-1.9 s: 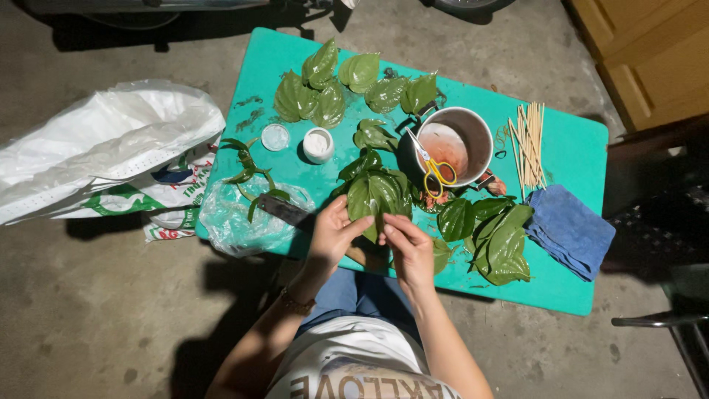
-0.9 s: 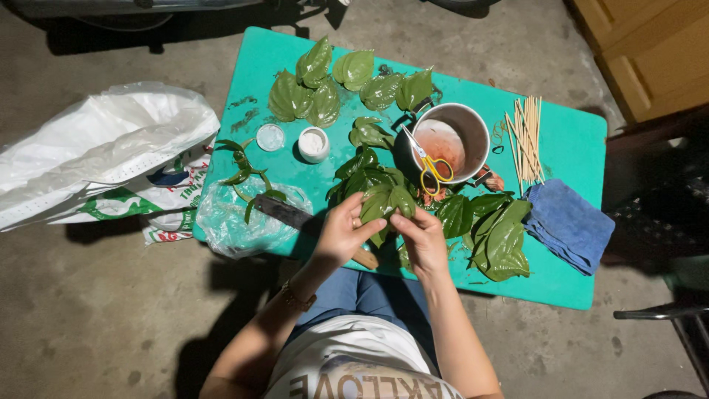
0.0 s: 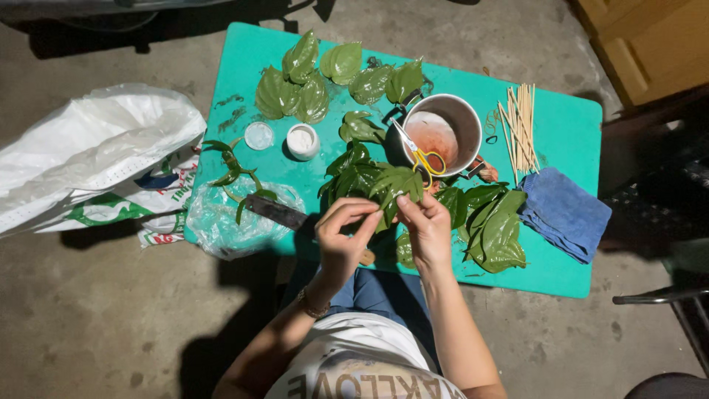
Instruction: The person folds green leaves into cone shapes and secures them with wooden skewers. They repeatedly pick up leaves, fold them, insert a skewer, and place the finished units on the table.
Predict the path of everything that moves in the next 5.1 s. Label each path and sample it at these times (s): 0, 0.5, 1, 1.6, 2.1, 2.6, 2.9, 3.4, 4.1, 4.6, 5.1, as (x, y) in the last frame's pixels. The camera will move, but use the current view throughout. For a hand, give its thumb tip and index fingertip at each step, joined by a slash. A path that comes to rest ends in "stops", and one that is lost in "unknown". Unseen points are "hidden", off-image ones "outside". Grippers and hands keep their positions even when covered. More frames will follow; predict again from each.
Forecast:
folded green betel leaf: (395, 188) (396, 190) (394, 190) (394, 190) (395, 193) (397, 198) (394, 198) (391, 195) (400, 188) (397, 195) (403, 172)
left hand: (376, 216)/(372, 209) (375, 211)/(374, 200) (384, 210)/(381, 197) (386, 214)/(381, 196) (373, 204)/(385, 194) (371, 214)/(384, 203) (379, 218)/(382, 204) (379, 214)/(380, 203) (380, 231)/(385, 211) (386, 225)/(383, 216) (384, 199)/(384, 188)
right hand: (402, 199)/(399, 191) (399, 202)/(401, 195) (403, 203)/(399, 198) (398, 204)/(399, 197) (401, 203)/(403, 194) (400, 208)/(402, 200) (395, 211)/(398, 204) (394, 213)/(395, 205) (406, 206)/(407, 202) (396, 214)/(397, 207) (405, 193)/(407, 187)

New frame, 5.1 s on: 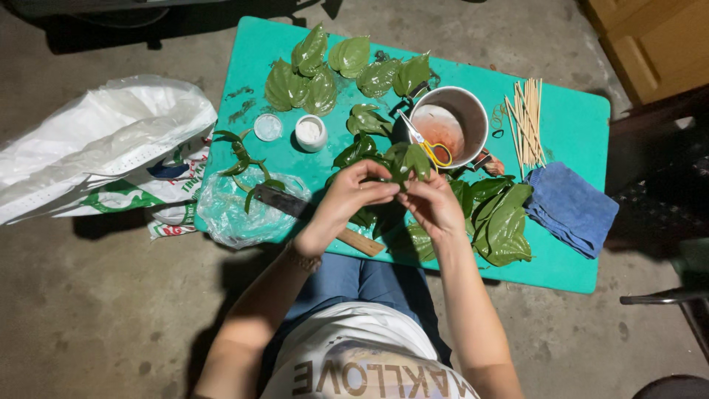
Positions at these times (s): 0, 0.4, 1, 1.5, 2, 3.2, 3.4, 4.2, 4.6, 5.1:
folded green betel leaf: (407, 162) (410, 149) (412, 158) (404, 171) (396, 162) (377, 169) (378, 169) (371, 173) (354, 180) hidden
left hand: (388, 188)/(387, 178) (394, 169)/(398, 163) (396, 178)/(402, 164) (395, 195)/(398, 176) (386, 179)/(388, 165) (379, 183)/(384, 179) (376, 183)/(379, 173) (369, 186)/(373, 175) (349, 195)/(350, 186) (245, 200)/(244, 192)
right hand: (408, 184)/(411, 177) (412, 170)/(414, 159) (415, 176)/(420, 166) (406, 183)/(418, 181) (402, 183)/(405, 171) (400, 191)/(393, 182) (398, 186)/(401, 171) (383, 193)/(382, 180) (361, 207)/(354, 194) (334, 248)/(336, 229)

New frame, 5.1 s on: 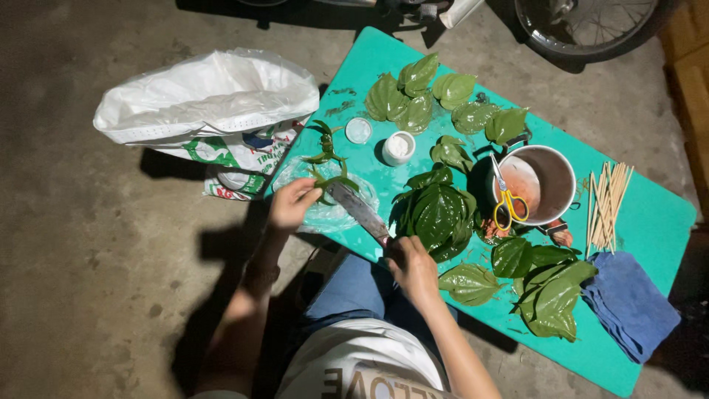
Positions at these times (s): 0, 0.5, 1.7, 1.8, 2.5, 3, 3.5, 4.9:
left hand: (319, 193)/(319, 185) (328, 180)/(329, 176) (338, 185)/(337, 179) (338, 185)/(336, 179) (334, 184)/(335, 178) (332, 184)/(334, 178) (338, 186)/(335, 177) (384, 120)/(378, 110)
right hand: (389, 262)/(397, 245) (395, 267)/(401, 246) (406, 271)/(410, 251) (405, 271)/(409, 250) (397, 267)/(403, 248) (395, 263)/(400, 248) (394, 263)/(399, 249) (426, 260)/(429, 255)

